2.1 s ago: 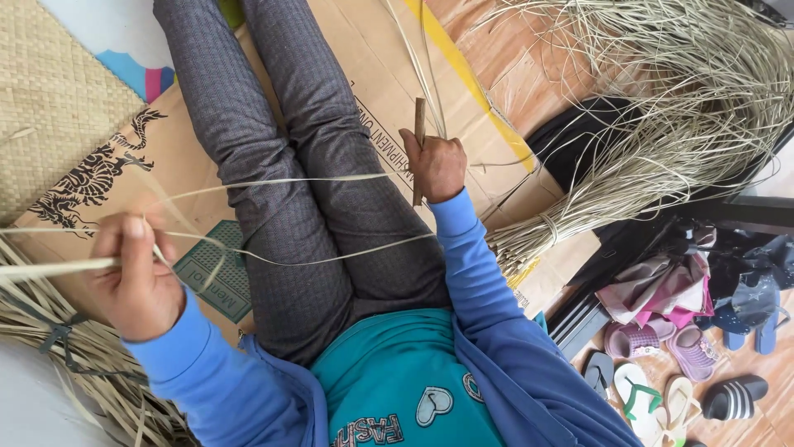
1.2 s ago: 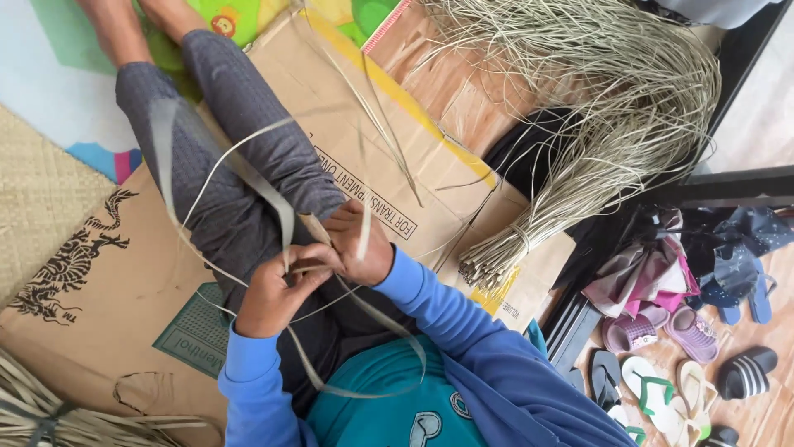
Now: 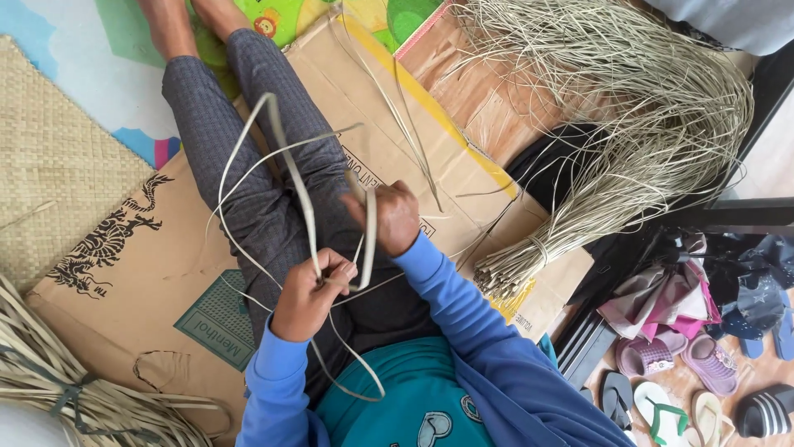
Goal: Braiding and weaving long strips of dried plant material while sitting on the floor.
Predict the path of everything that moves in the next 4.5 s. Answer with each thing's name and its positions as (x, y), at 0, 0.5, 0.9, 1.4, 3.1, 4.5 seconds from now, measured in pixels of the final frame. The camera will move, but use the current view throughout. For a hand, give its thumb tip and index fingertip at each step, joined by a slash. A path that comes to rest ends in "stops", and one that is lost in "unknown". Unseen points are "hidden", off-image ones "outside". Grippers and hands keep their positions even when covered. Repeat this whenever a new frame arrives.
flat wooden scraper stick: (362, 205) (399, 176) (447, 162) (412, 182) (414, 174) (405, 180)
long dried leaf strips: (288, 155) (295, 328) (261, 312) (312, 229) (202, 223) (244, 296)
left hand: (348, 269)/(350, 284) (312, 319)/(311, 331) (250, 338)/(266, 336) (310, 241)/(312, 231) (21, 395)/(10, 362) (26, 436)/(44, 424)
right hand: (343, 198)/(370, 212) (384, 159)/(403, 184) (437, 143)/(447, 170) (405, 163)/(396, 199) (397, 155)/(410, 181) (389, 163)/(404, 186)

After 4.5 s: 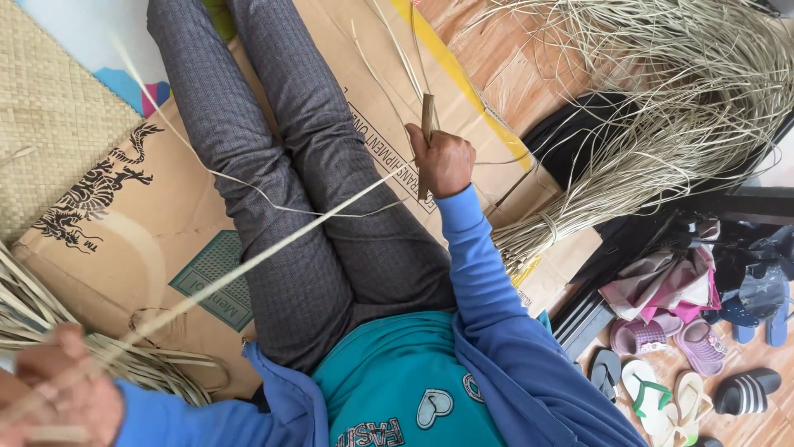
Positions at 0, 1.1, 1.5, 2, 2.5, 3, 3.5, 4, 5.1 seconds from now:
flat wooden scraper stick: (426, 147) (366, 189) (379, 174) (410, 148) (374, 182) (355, 185) (416, 145) (471, 132) (357, 197)
long dried leaf strips: (248, 263) (292, 123) (287, 150) (193, 217) (286, 131) (316, 116) (302, 178) (317, 171) (303, 208)
left hand: (19, 397)/(37, 385) (355, 208)/(350, 212) (340, 231)/(345, 240) (38, 280)/(41, 264) (346, 199)/(344, 201) (348, 208)/(342, 212) (341, 243)/(338, 257) (338, 232)/(339, 223) (353, 217)/(352, 221)
right hand: (410, 125)/(423, 153) (340, 180)/(379, 203) (354, 158)/(385, 187) (395, 130)/(416, 159) (350, 169)/(383, 192) (340, 179)/(369, 196) (398, 129)/(421, 153) (465, 106)/(452, 146) (335, 188)/(374, 202)

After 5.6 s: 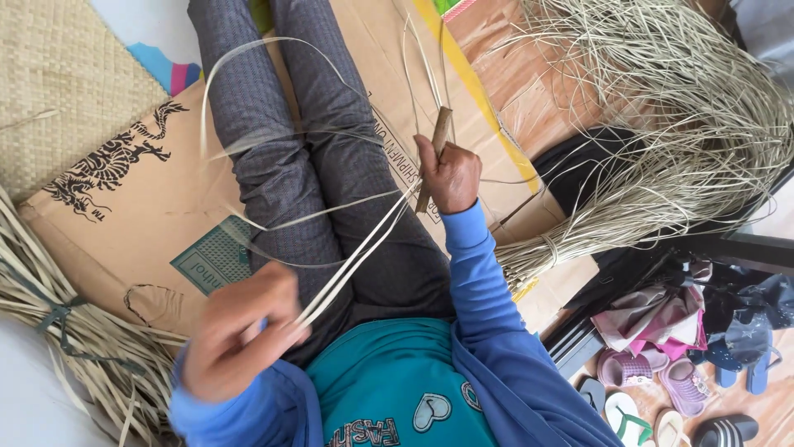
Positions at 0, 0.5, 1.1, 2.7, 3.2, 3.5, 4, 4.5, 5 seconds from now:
flat wooden scraper stick: (433, 159) (451, 155) (381, 200) (469, 131) (376, 219) (400, 167) (493, 124) (370, 168) (381, 108)
long dried leaf strips: (354, 261) (264, 193) (293, 140) (239, 187) (284, 158) (257, 187) (142, 258) (189, 154) (219, 145)
right hand: (418, 140)/(429, 170) (438, 130)/(446, 171) (357, 193)/(394, 221) (449, 109)/(460, 133) (353, 213)/(337, 214) (378, 153)/(399, 177) (479, 94)/(485, 135) (347, 153)/(377, 181) (355, 85)/(390, 123)

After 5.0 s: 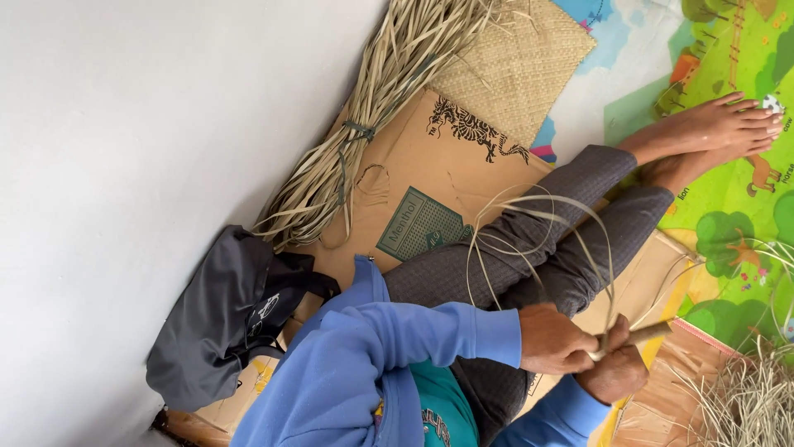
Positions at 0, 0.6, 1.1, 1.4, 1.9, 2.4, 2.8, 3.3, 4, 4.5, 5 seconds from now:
flat wooden scraper stick: (617, 343) (654, 383) (632, 355) (644, 351) (610, 338) (561, 311) (555, 308) (554, 310) (573, 334) (571, 355) (586, 375)
long dried leaf strips: (558, 236) (582, 239) (575, 220) (571, 243) (547, 220) (512, 240) (511, 238) (511, 237) (544, 239) (547, 248) (531, 331)
left hand: (584, 358)/(574, 355) (588, 324)/(590, 319) (585, 352)/(581, 344) (591, 364)/(583, 365) (513, 238)/(515, 238) (318, 185)/(312, 186) (327, 179)/(320, 179) (336, 167)/(328, 167) (549, 321)/(547, 312) (543, 351)/(535, 345) (558, 347)/(547, 352)
right hand: (627, 319)/(605, 352) (708, 405)/(694, 369) (640, 351)/(595, 329) (632, 340)/(626, 341) (634, 320)/(592, 329) (571, 284)/(550, 308) (568, 282)/(544, 306) (563, 283)/(541, 309) (578, 320)/(549, 333) (572, 330)/(557, 362) (597, 353)/(575, 382)

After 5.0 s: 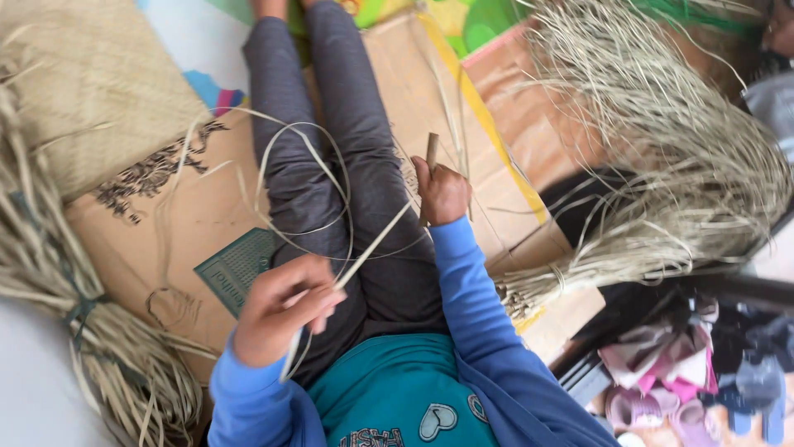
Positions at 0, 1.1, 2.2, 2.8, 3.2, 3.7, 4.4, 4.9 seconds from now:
flat wooden scraper stick: (428, 179) (460, 160) (409, 250) (452, 212) (420, 220) (362, 235) (389, 218) (403, 199)
long dried leaf strips: (347, 255) (276, 215) (297, 192) (318, 179) (328, 182) (304, 194) (301, 221) (300, 228)
left hand: (336, 295)/(338, 308) (190, 243)/(187, 247) (142, 129)/(149, 121) (356, 192)/(349, 196) (366, 230)/(367, 238) (337, 242)/(337, 236) (374, 243)/(373, 238) (397, 239)/(389, 248)
right hand: (410, 161)/(432, 188) (451, 161)/(445, 149) (379, 247)/(370, 233) (428, 212)/(431, 208) (402, 230)/(405, 229) (372, 240)/(378, 235) (383, 222)/(392, 226) (393, 201)/(407, 214)

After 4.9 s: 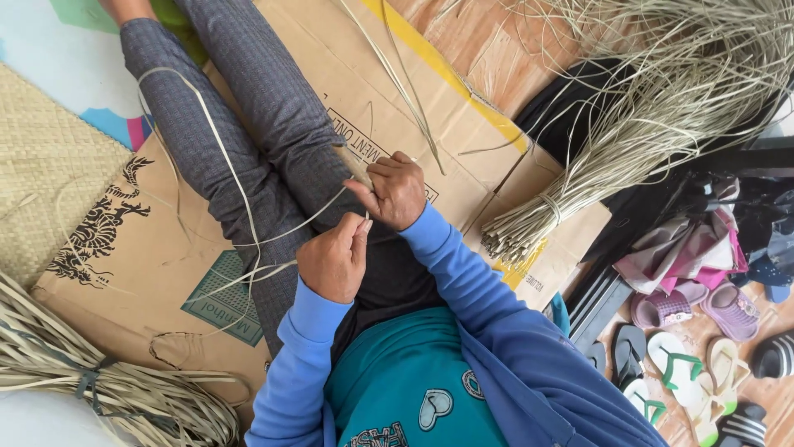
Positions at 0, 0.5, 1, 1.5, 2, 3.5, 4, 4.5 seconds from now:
flat wooden scraper stick: (362, 178) (398, 140) (429, 204) (385, 169) (434, 123) (479, 154) (429, 161) (478, 152)
long dried leaf strips: (256, 242) (257, 251) (267, 259) (261, 271) (254, 281) (276, 261) (284, 263) (284, 269)
few thin dried leaf strips: (403, 89) (403, 89) (403, 89) (403, 89) (403, 89) (327, 87) (325, 93) (334, 97)
left hand: (367, 223)/(361, 235) (379, 232)/(374, 246) (360, 228)/(374, 241) (361, 230)/(375, 241) (382, 242)/(393, 255) (408, 181)/(401, 180) (415, 186)/(409, 187) (411, 193)/(403, 196)
right hand: (350, 184)/(374, 190) (382, 142)/(402, 168) (420, 203)/(383, 197) (367, 174)/(388, 186) (426, 119)/(417, 147) (467, 140)/(468, 161) (418, 158)/(434, 181) (464, 143)/(461, 166)

